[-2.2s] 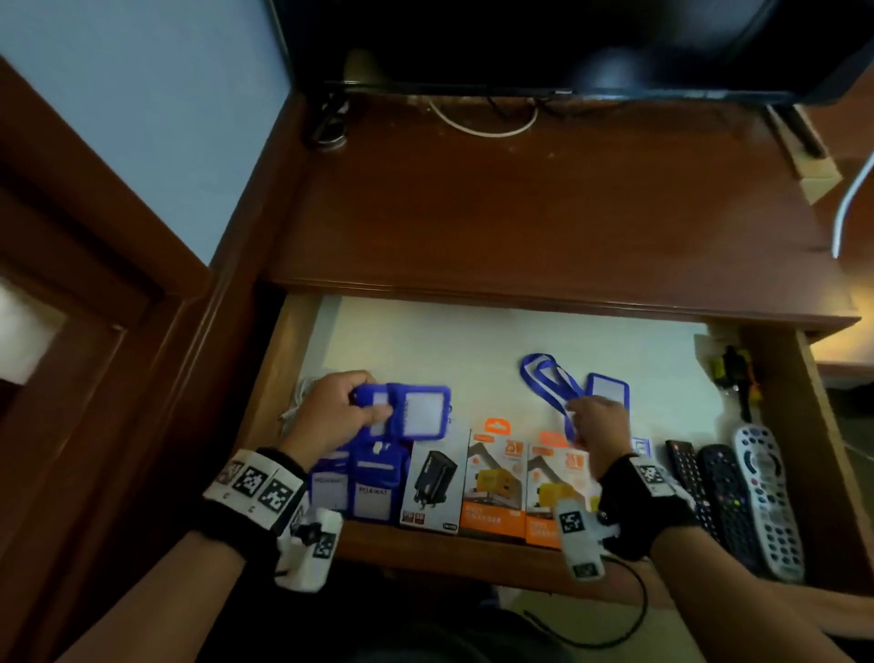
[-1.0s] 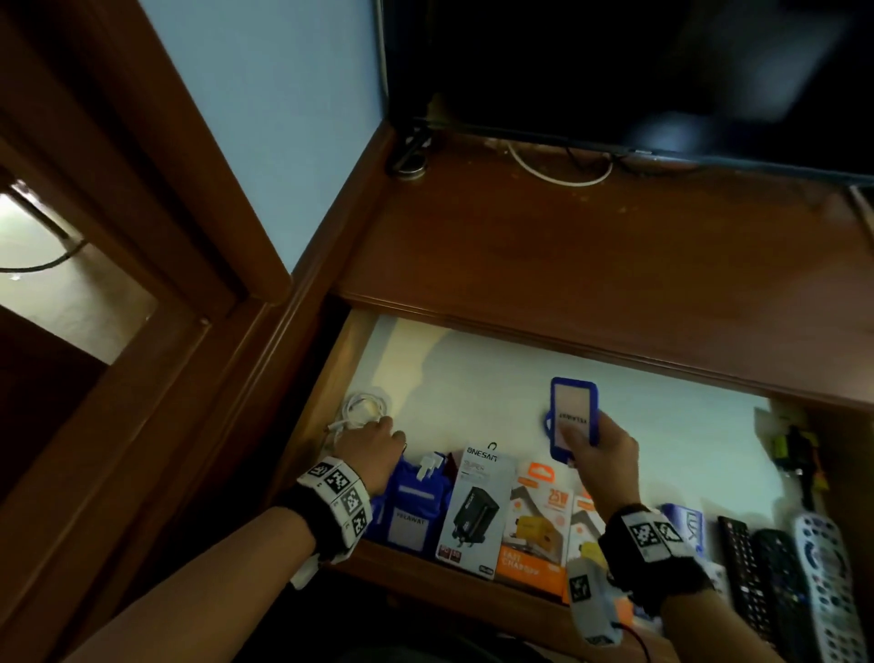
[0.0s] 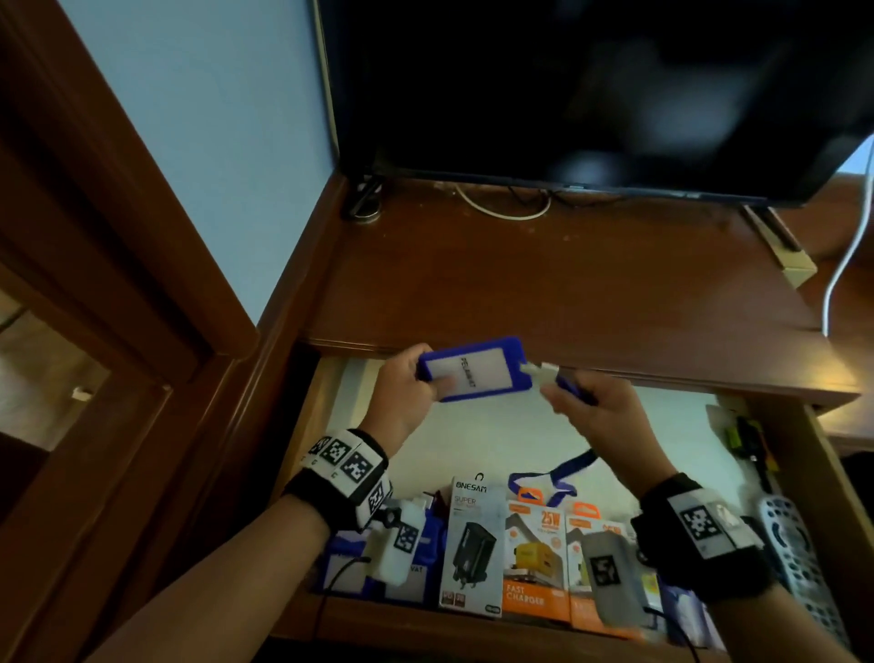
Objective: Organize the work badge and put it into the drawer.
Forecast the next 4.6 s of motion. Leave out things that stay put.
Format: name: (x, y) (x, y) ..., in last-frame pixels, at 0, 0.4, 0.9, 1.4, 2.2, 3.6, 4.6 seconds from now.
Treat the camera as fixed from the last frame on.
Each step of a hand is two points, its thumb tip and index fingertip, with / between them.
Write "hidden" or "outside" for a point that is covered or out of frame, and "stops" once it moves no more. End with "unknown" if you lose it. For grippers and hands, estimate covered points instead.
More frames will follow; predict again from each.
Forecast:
blue work badge with lanyard: (474, 370) (505, 351) (501, 443) (467, 401) (545, 504) (516, 494) (527, 476)
left hand: (451, 384)/(448, 371) (501, 377)/(490, 356) (496, 423)/(519, 374) (440, 407)/(446, 389) (513, 477)/(508, 477) (486, 477)/(496, 469) (503, 497)/(505, 469)
right hand: (544, 389)/(561, 412) (513, 360)/(508, 348) (490, 421)/(494, 424) (532, 417)/(566, 440) (543, 432)/(571, 458) (514, 445)/(519, 486) (514, 471)/(489, 479)

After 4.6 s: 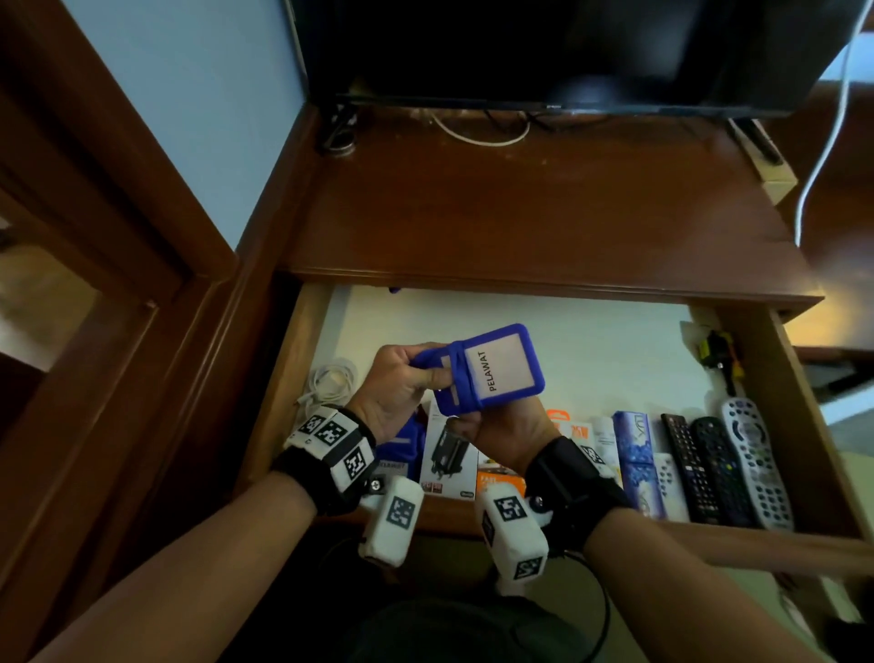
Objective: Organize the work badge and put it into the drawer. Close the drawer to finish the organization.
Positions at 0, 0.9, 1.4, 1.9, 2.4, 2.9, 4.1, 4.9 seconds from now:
blue work badge with lanyard: (489, 369) (426, 417) (396, 440) stops
wooden drawer with white lining: (539, 410) (527, 412) (524, 416) (525, 408) (529, 349) (522, 320) (518, 311) (534, 319)
left hand: (460, 378)/(465, 357) (412, 446)/(410, 449) (492, 556)/(473, 505) (474, 537)/(469, 505) (481, 420)/(476, 398) (483, 342)/(501, 257) (456, 330)/(465, 282) (455, 349)/(455, 303)
right hand: (474, 360)/(450, 367) (590, 498)/(586, 502) (519, 546)/(548, 505) (542, 539)/(547, 505) (571, 433)/(575, 374) (553, 351)/(557, 253) (527, 318)/(547, 254) (528, 347)/(530, 305)

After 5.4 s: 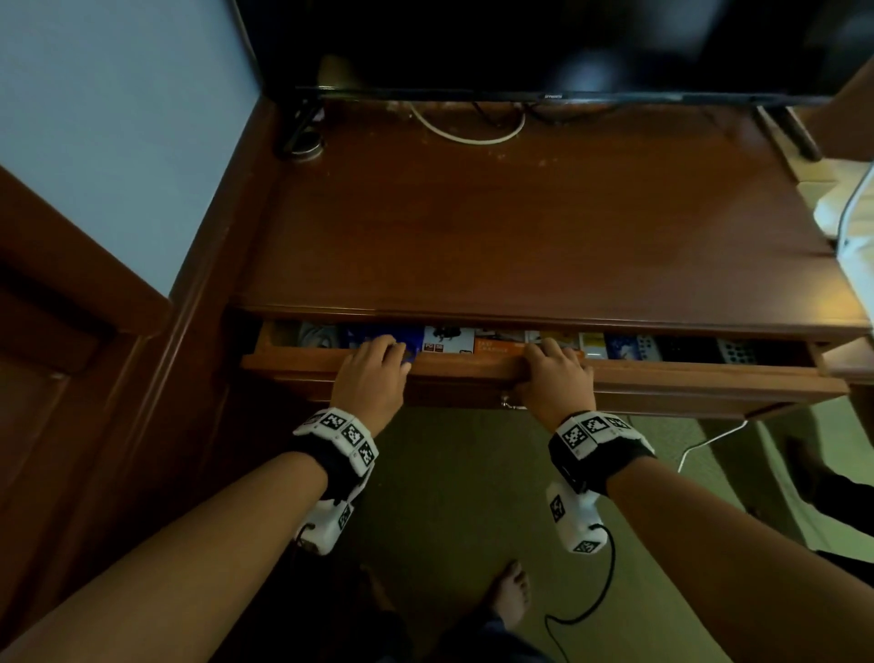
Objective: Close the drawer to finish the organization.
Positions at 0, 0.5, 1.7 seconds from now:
wooden drawer with white lining: (539, 361) (535, 362) (520, 342)
left hand: (408, 364)/(400, 344) (414, 345)/(403, 356) (442, 335)/(472, 268)
right hand: (517, 384)/(524, 352) (516, 393)/(521, 359) (539, 335)/(526, 269)

